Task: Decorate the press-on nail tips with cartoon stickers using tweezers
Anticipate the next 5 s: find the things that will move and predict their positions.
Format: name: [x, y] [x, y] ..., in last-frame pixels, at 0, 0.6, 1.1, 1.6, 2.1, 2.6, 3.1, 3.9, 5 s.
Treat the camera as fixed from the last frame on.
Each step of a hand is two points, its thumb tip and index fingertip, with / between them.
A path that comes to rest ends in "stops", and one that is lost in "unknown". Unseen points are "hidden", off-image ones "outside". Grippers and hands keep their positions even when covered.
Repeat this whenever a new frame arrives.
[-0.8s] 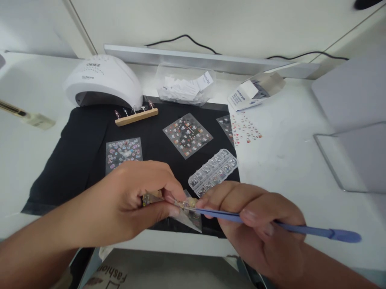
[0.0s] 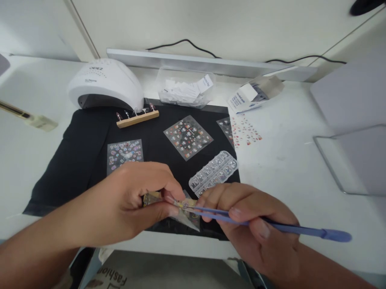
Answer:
blue tweezers: [268, 224] [283, 222] [240, 225] [225, 226] [225, 230] [254, 234] [261, 230] [245, 226] [291, 226]
clear sticker sheet with yellow cartoons: [185, 211] [186, 210] [189, 211] [188, 212] [187, 213] [171, 177] [159, 152] stops
tiny yellow cartoon sticker: [189, 204] [191, 204] hidden hidden hidden hidden hidden hidden [191, 192]
left hand: [173, 200]/[182, 207] [173, 200]/[179, 206] [176, 199]/[183, 207] [180, 205]/[196, 211] [178, 203]/[193, 210] [161, 168]/[167, 165] [184, 210]/[197, 208] [189, 202]/[194, 210] [183, 204]/[186, 197]
right hand: [254, 219]/[234, 219] [273, 214]/[250, 212] [208, 205]/[201, 210] [196, 207]/[195, 214] [197, 208]/[194, 218] [211, 210]/[211, 221] [216, 216]/[208, 217] [204, 209]/[195, 209] [292, 223]/[266, 208]

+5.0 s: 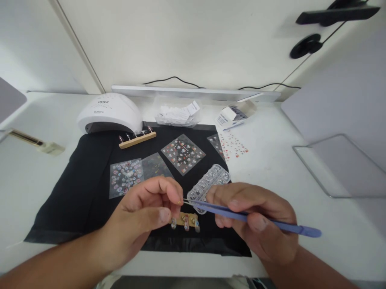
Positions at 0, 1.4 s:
blue tweezers: [252, 218] [266, 243]
tiny yellow cartoon sticker: [183, 201] [191, 211]
left hand: [177, 211]/[180, 205] [169, 200]/[170, 192]
right hand: [255, 217]/[234, 207] [265, 235]/[251, 235]

